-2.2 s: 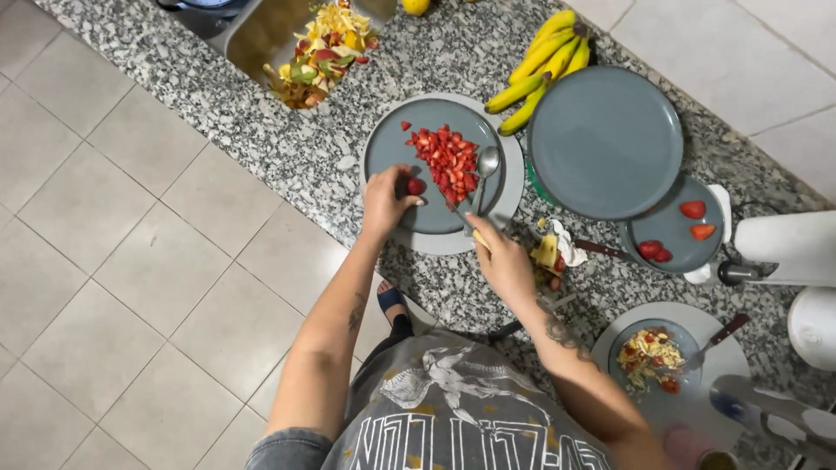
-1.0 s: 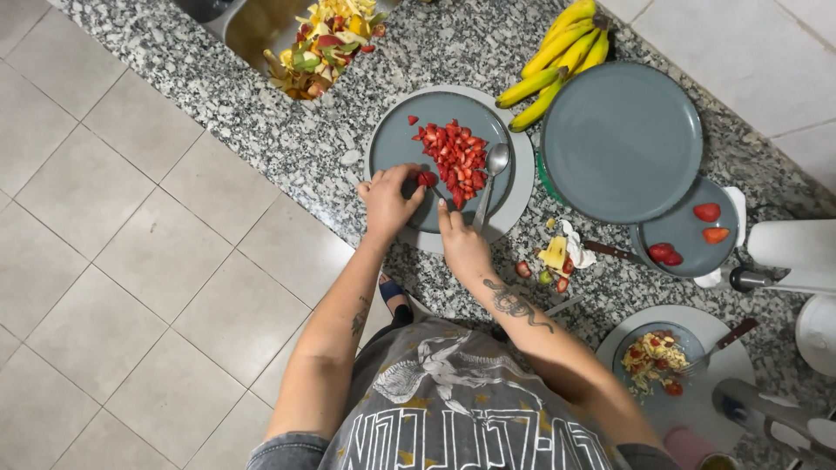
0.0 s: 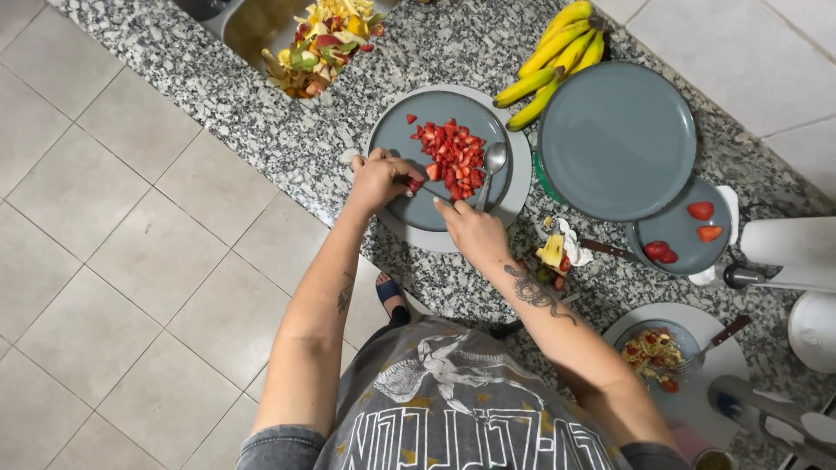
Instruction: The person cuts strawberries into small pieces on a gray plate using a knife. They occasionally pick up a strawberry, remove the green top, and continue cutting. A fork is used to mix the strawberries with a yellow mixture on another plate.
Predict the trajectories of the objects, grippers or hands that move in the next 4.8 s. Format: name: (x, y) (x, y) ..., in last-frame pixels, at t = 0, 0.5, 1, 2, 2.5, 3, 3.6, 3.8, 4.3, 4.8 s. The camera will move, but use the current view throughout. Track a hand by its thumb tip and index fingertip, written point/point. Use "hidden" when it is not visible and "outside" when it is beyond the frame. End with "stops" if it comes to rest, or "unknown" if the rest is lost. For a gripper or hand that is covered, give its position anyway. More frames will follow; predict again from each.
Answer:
small knife with a pale handle: (436, 197) (424, 189) (443, 196) (420, 171) (423, 172) (431, 186) (414, 166) (418, 173) (417, 171) (427, 185)
red strawberry: (413, 184) (414, 182) (407, 175) (411, 166) (408, 162) stops
left hand: (415, 194)/(417, 179) (415, 194)/(418, 179) (407, 186)/(403, 166) (411, 173)/(402, 160) (410, 171)/(401, 157) (408, 170)/(401, 156) (407, 170)/(400, 158) stops
right hand: (452, 219)/(441, 204) (440, 214)/(429, 198) (459, 222)/(447, 203) (440, 205)/(425, 178) (437, 203)/(428, 179) (448, 218)/(434, 193) (431, 198)/(419, 174) (436, 205)/(421, 181) (435, 204)/(422, 179) (443, 216)/(431, 192)

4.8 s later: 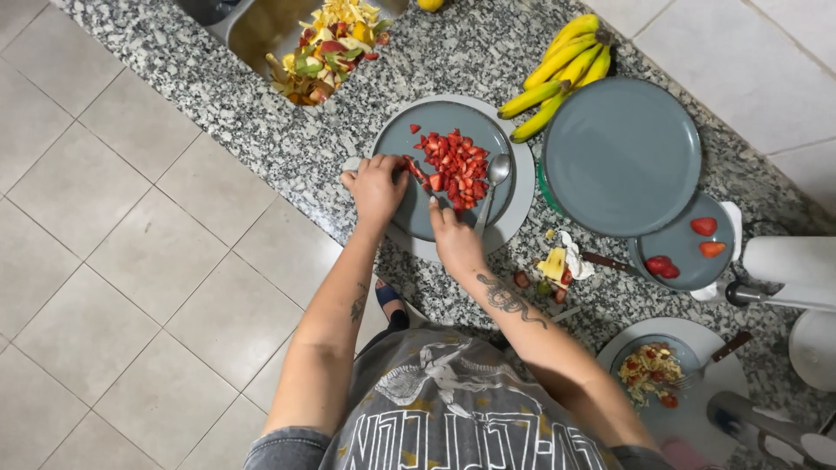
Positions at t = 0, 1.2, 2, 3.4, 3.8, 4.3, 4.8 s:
small knife with a pale handle: (430, 195) (450, 194) (431, 204) (440, 198) (425, 180) (435, 187) (427, 188)
red strawberry: (411, 167) (418, 189) (419, 191) (414, 180) (413, 173) stops
left hand: (406, 175)/(400, 164) (409, 199)/(411, 181) (415, 204)/(416, 187) (414, 189)/(407, 173) (415, 188)/(408, 174) (413, 178)/(408, 165) (414, 178)/(409, 167)
right hand: (445, 226)/(434, 202) (461, 223)/(451, 200) (446, 229)/(435, 211) (456, 232)/(446, 209) (440, 214)/(429, 190) (447, 221)/(438, 197) (440, 220)/(431, 197)

